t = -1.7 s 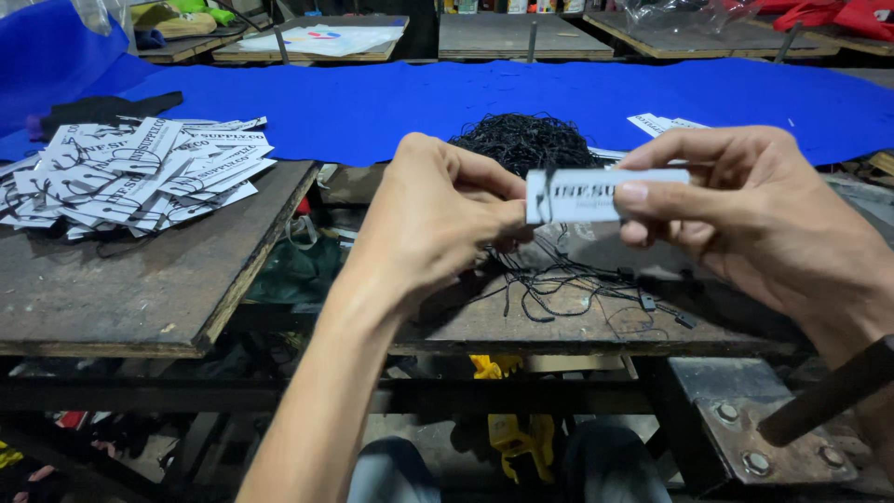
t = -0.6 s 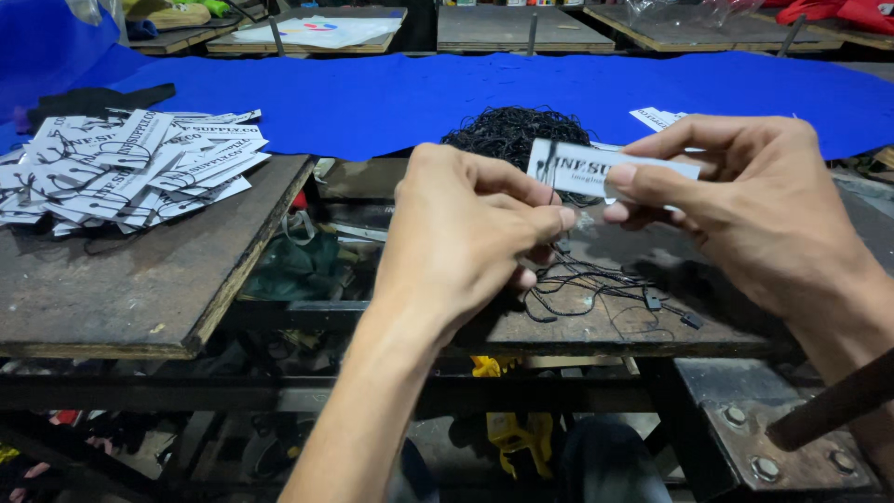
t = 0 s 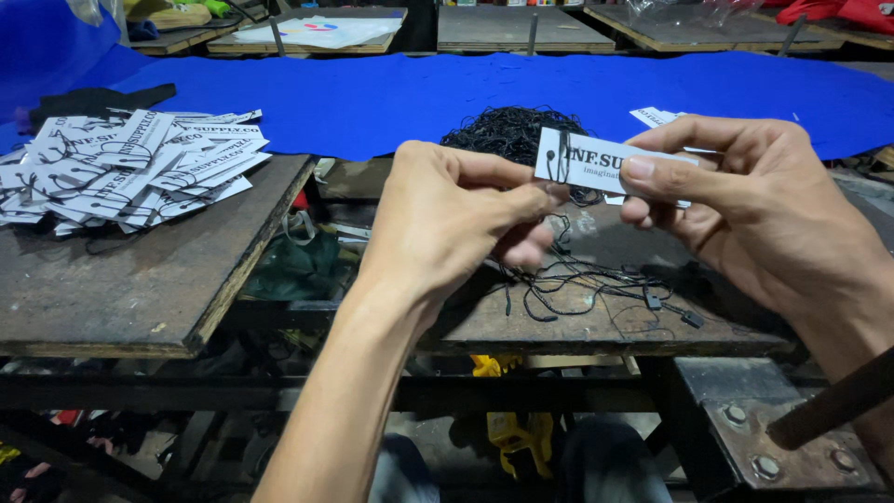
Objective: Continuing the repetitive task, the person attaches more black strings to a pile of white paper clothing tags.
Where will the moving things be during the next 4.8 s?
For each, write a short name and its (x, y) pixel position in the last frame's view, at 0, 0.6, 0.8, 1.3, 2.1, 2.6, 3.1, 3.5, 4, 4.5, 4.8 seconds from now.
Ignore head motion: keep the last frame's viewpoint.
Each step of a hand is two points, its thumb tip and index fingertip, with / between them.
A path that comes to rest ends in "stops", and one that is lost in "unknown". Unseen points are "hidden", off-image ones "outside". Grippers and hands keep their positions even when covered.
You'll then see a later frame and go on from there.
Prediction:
white paper clothing tag: (615, 168) (601, 184) (611, 188) (628, 224) (523, 248) (536, 256) (540, 261) (541, 265) (412, 187) (150, 107) (119, 111)
black tag string: (562, 162) (540, 164) (531, 166) (548, 184) (529, 184) (502, 199) (499, 209) (502, 211) (361, 173) (112, 96) (65, 113)
left hand: (561, 197)/(560, 192) (549, 185)/(545, 152) (540, 187)/(549, 156) (560, 201)/(567, 177) (476, 216)/(480, 208) (488, 212)/(491, 208) (503, 206)/(504, 195) (502, 214)/(506, 206) (356, 179)/(353, 155) (83, 99)/(121, 112) (44, 114)/(72, 145)
right hand: (627, 172)/(619, 157) (643, 143)/(602, 172) (655, 120)/(595, 159) (556, 234)/(534, 228) (613, 120)/(601, 147) (554, 168)/(533, 164) (523, 205)/(500, 222) (548, 198)/(550, 238) (555, 212)/(546, 196) (560, 207)/(558, 200) (599, 177)/(596, 171)

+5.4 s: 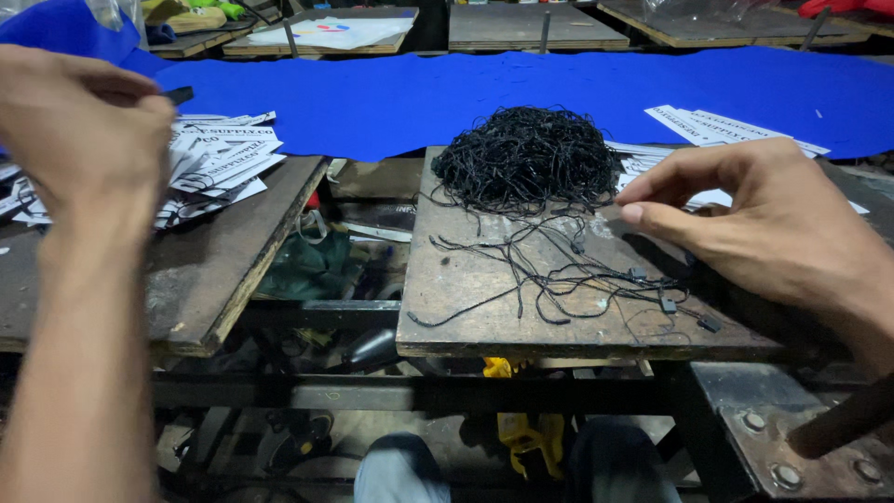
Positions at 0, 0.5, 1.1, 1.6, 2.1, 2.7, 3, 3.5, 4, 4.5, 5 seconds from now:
white paper clothing tag: (132, 124) (110, 153) stops
black tag string: (86, 127) (77, 155) stops
black tag string: (573, 240) (583, 223) (592, 198) (575, 180) (553, 143) (572, 201) (599, 199) (601, 202) (599, 195) (574, 232) (545, 203)
left hand: (144, 97)/(165, 82) (463, 178)/(485, 168) (602, 184)/(595, 159) (539, 134)/(540, 128) (482, 84)/(478, 66) (519, 172)/(542, 173) (564, 151)/(563, 148) (621, 198)/(633, 162) (591, 187)/(604, 192) (569, 181)/(580, 198) (542, 133)/(549, 145)
right hand: (619, 218)/(616, 218) (599, 208)/(592, 227) (600, 172)/(591, 169) (612, 194)/(600, 171) (617, 195)/(618, 181) (608, 200)/(621, 145) (621, 186)/(635, 138) (607, 186)/(616, 140) (613, 180)/(626, 115) (638, 196)/(639, 192) (576, 240)/(560, 234)

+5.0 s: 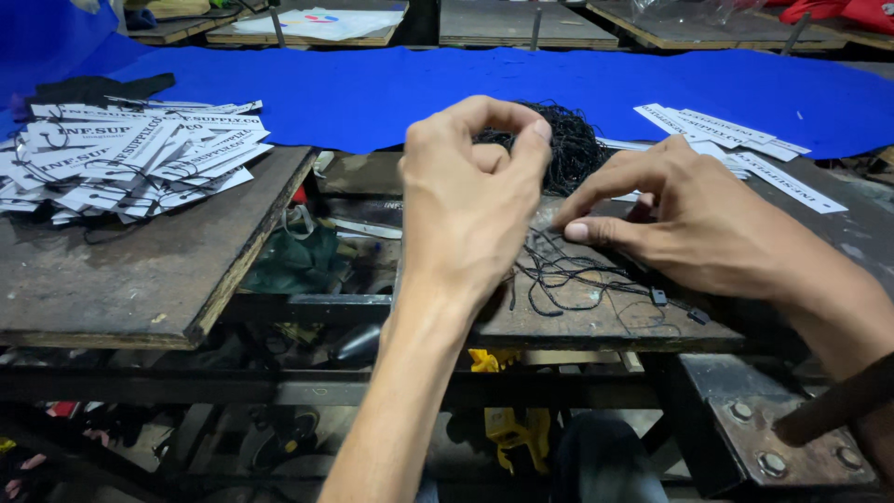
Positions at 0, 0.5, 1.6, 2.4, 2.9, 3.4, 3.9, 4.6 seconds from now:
black tag string: (539, 196) (468, 134) (511, 163) (517, 178) (532, 199) (539, 216) (547, 217) (539, 217)
left hand: (538, 125)/(545, 137) (463, 79)/(475, 97) (509, 111)/(516, 129) (519, 116)/(526, 137) (529, 132)/(537, 149) (544, 141)/(558, 154) (545, 148)/(557, 171) (542, 153)/(551, 174)
right hand: (569, 234)/(552, 228) (598, 194)/(603, 221) (596, 195)/(588, 180) (587, 321)/(546, 293) (631, 189)/(633, 182) (647, 188)/(659, 177) (652, 192)/(657, 183) (639, 176)/(640, 164)

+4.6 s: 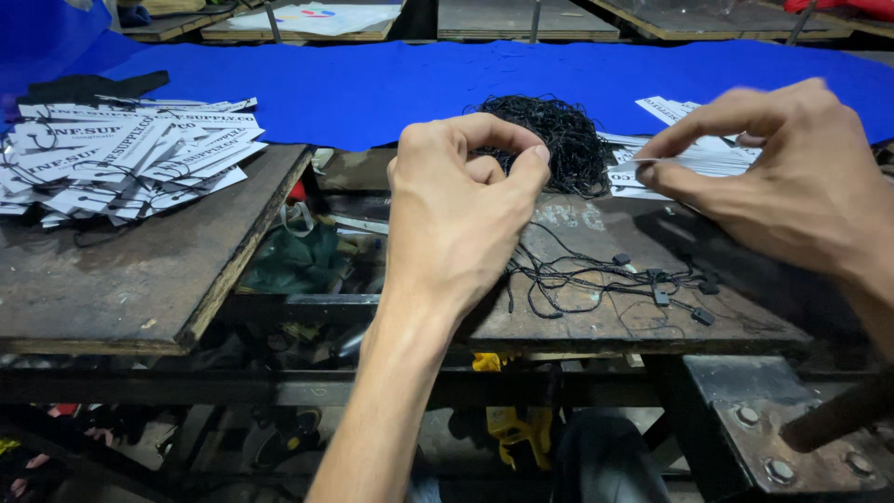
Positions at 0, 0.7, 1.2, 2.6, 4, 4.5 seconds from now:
white paper clothing tag: (668, 161) (620, 139) (611, 161) (611, 173) (623, 135) (621, 112)
black tag string: (535, 217) (532, 212) (530, 217) (537, 218) (550, 165) (561, 169)
left hand: (537, 150)/(546, 173) (527, 145)/(539, 165) (531, 140)/(544, 155) (538, 138)/(541, 185) (547, 154)/(541, 170) (563, 195)/(574, 213)
right hand: (639, 172)/(640, 160) (634, 184)/(640, 161) (651, 173)/(623, 153) (615, 222)/(620, 161) (630, 170)/(636, 115) (622, 147)/(631, 101)

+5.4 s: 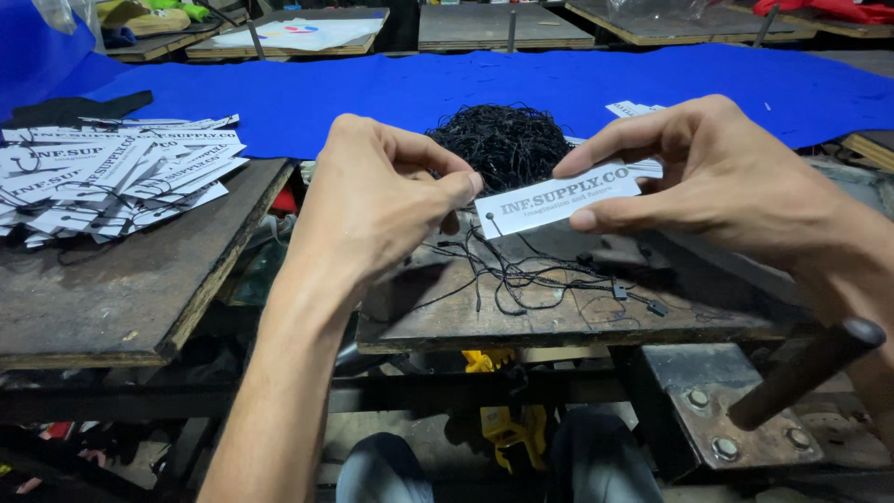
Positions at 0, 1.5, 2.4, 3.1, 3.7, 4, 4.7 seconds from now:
white paper clothing tag: (557, 200) (556, 204) (552, 154) (552, 178) (538, 180) (421, 170) (57, 116)
black tag string: (494, 229) (487, 224) (496, 175) (499, 179) (484, 195) (386, 188) hidden
left hand: (476, 182)/(482, 195) (472, 207)/(470, 193) (520, 199)/(477, 178) (476, 175)/(471, 135) (492, 190)/(485, 153) (385, 187)/(381, 155) (67, 131)/(54, 103)
right hand: (575, 228)/(559, 193) (577, 226)/(550, 198) (549, 184)/(561, 142) (565, 210)/(547, 169) (553, 217)/(542, 165) (553, 188)/(562, 94) (557, 187)/(559, 156)

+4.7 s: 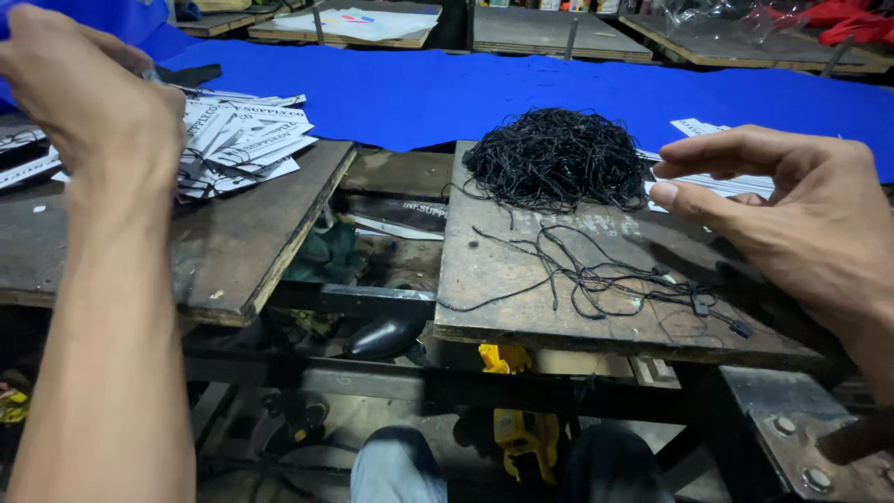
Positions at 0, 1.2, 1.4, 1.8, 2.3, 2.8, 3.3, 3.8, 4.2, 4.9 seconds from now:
white paper clothing tag: (151, 78) (188, 96) stops
white paper clothing tag: hidden (723, 184) (723, 184) (723, 184) (723, 184) (723, 184) (723, 184) (726, 205) (730, 198) (703, 166)
black tag string: hidden (633, 267) (633, 267) (673, 252) (679, 184) (644, 202) (587, 239) (627, 243) stops
left hand: (156, 94)/(149, 66) (476, 130)/(496, 124) (591, 187)/(598, 173) (663, 200)/(663, 232) (672, 144)/(676, 155) (550, 120)/(550, 123) (561, 137)/(537, 120) (624, 193)/(630, 180) (608, 199)/(596, 201) (606, 192)/(606, 208)
right hand: (653, 195)/(656, 164) (746, 205)/(739, 198) (737, 250)/(711, 247) (670, 233)/(674, 265) (661, 180)/(679, 198) (702, 253)/(706, 274) (712, 204)/(708, 214) (688, 214)/(697, 225) (709, 203)/(710, 190) (678, 156)/(684, 153)

